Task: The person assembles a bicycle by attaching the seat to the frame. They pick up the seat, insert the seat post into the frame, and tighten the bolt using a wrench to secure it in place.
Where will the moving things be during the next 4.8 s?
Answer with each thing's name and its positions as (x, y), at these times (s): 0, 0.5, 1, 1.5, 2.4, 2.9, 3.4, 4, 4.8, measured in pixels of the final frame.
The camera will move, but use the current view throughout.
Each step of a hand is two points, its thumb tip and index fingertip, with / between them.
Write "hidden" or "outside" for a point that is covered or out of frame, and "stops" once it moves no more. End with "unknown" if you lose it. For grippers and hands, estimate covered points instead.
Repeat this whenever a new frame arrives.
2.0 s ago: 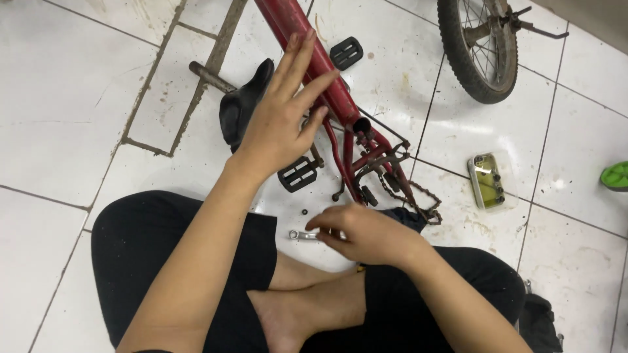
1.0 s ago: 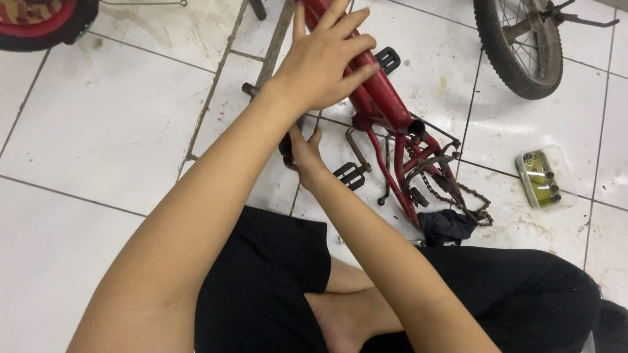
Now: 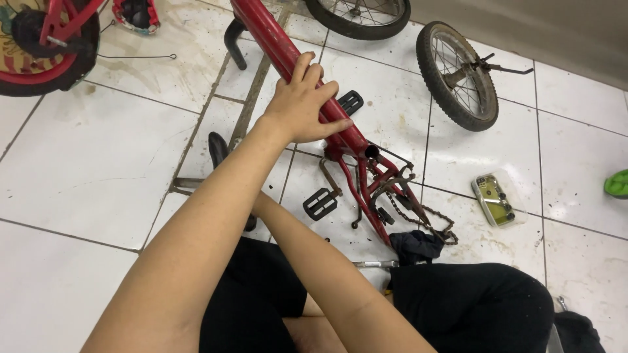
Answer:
black bicycle seat with post: (228, 176) (338, 262) (520, 172) (487, 168) (439, 183) (441, 205) (441, 205) (451, 216) (427, 182)
left hand: (348, 124)/(330, 97) (354, 118)/(335, 100) (354, 118)/(336, 100) (355, 118)/(337, 101) (330, 110)/(326, 100) (336, 118)/(326, 99) (330, 113)/(326, 100) stops
right hand: (246, 140)/(244, 148) (326, 239)/(310, 256) (495, 190)/(507, 146) (465, 177)/(478, 140) (394, 165)/(440, 135) (398, 144)/(448, 46) (405, 104)/outside (336, 142)/(335, 38) (402, 189)/(398, 124)

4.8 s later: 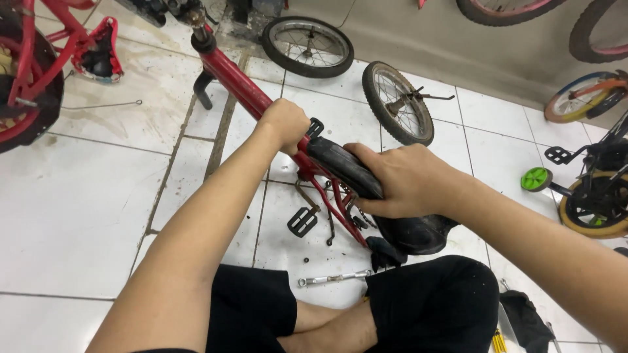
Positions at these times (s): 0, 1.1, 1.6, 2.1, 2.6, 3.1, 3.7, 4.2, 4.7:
black bicycle seat with post: (378, 196) (380, 189) (382, 192) (386, 177) (362, 183) (360, 169) (355, 169) (362, 173) (361, 172)
right hand: (358, 205)/(349, 154) (353, 157)/(367, 138) (345, 170)/(358, 148) (348, 169)/(351, 147) (328, 162)/(347, 144) (354, 194)/(356, 138) (332, 168)/(348, 128) (333, 164)/(354, 147) (338, 160)/(359, 148)

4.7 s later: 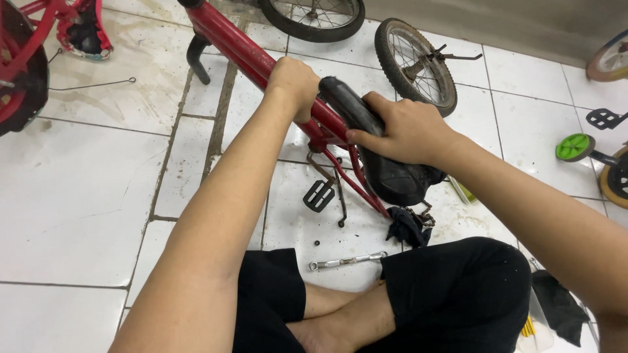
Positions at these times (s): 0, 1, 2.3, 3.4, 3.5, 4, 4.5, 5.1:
black bicycle seat with post: (377, 147) (381, 148) (376, 144) (355, 163) (354, 172) (356, 139) (357, 163) (339, 123)
red bicycle frame: (314, 112) (309, 116) (313, 110) (263, 122) (258, 128) (266, 170) (260, 208) (229, 189)
left hand: (305, 107)/(303, 99) (305, 102)/(302, 99) (309, 110)/(300, 91) (214, 110)/(212, 93) (209, 120)/(207, 106) (192, 174)/(179, 170) (193, 227)/(171, 231) (306, 188)/(292, 132)
right hand: (350, 134)/(375, 119) (347, 141)/(364, 117) (364, 175)/(371, 160) (354, 186)/(361, 194) (360, 189)/(366, 199) (360, 197)/(370, 201) (360, 204)/(370, 210) (337, 169)/(354, 172)

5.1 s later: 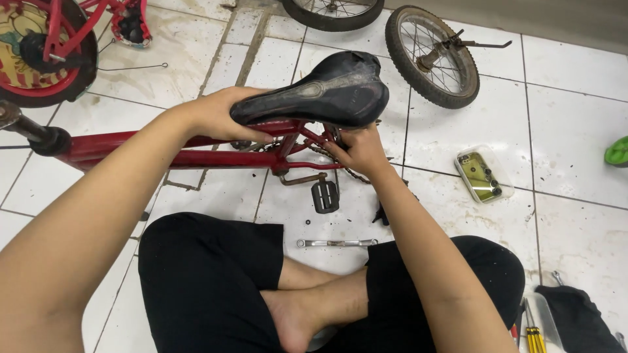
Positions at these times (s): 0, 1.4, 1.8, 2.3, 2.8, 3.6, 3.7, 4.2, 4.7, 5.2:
black bicycle seat with post: (319, 95) (325, 95) (311, 64) (311, 59) (315, 52) (317, 57) stops
red bicycle frame: (211, 149) (225, 147) (221, 125) (223, 122) (230, 113) (230, 116) stops
small dark nut: (307, 222) (307, 222) (307, 222) (307, 222) (312, 222) (308, 159) (319, 125) (316, 100) (316, 97) (312, 96)
left hand: (270, 146)/(268, 99) (292, 131)/(298, 119) (286, 105)/(299, 87) (290, 92)/(303, 74) (295, 97)/(308, 81) (295, 98)/(305, 84) (294, 98)/(304, 85) stops
right hand: (324, 144)/(344, 150) (324, 136)/(336, 133) (319, 121)/(336, 128) (320, 114)/(337, 120) (317, 218)/(315, 215) (304, 156)/(304, 146) (313, 121)/(318, 113) (312, 94)/(317, 95) (310, 93)/(316, 95) (306, 90)/(310, 98)

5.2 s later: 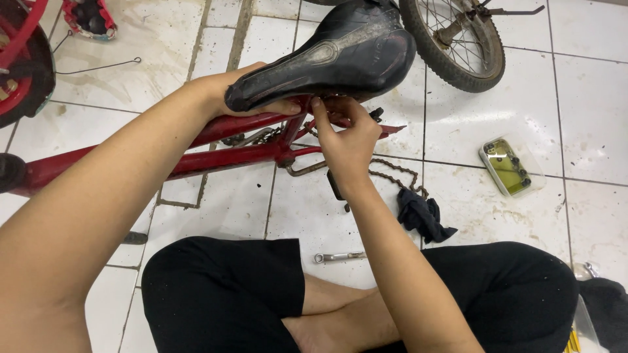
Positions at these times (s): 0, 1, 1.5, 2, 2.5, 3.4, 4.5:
left hand: (302, 110)/(306, 92) (300, 110)/(303, 96) (299, 110)/(301, 97) (298, 110)/(300, 100) (297, 110)/(298, 101) (293, 110)/(294, 104) (295, 117)/(294, 113)
right hand: (315, 99)/(320, 107) (324, 98)/(327, 116) (323, 97)/(327, 115) (324, 94)/(326, 117) (325, 95)/(324, 117) (327, 97)/(314, 103) (323, 110)/(321, 122)

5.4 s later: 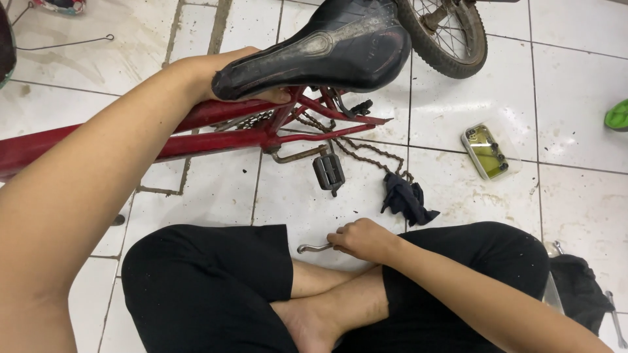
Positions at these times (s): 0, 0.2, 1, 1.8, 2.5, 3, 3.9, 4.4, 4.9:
shiny silver ring wrench: (334, 244) (342, 207) (349, 116) (355, 237) stops
dark ring wrench: (331, 153) (331, 153) (331, 153) (337, 167) (413, 219) (367, 164) (357, 104) (332, 127) (317, 134)
right hand: (338, 246)/(332, 239) (343, 213)/(339, 208) (350, 118)/(346, 119) (341, 188)/(346, 179) (429, 242)/(424, 243) (368, 169)/(363, 173) (357, 105)/(358, 107) (334, 132)/(327, 138) (322, 136)/(308, 148)

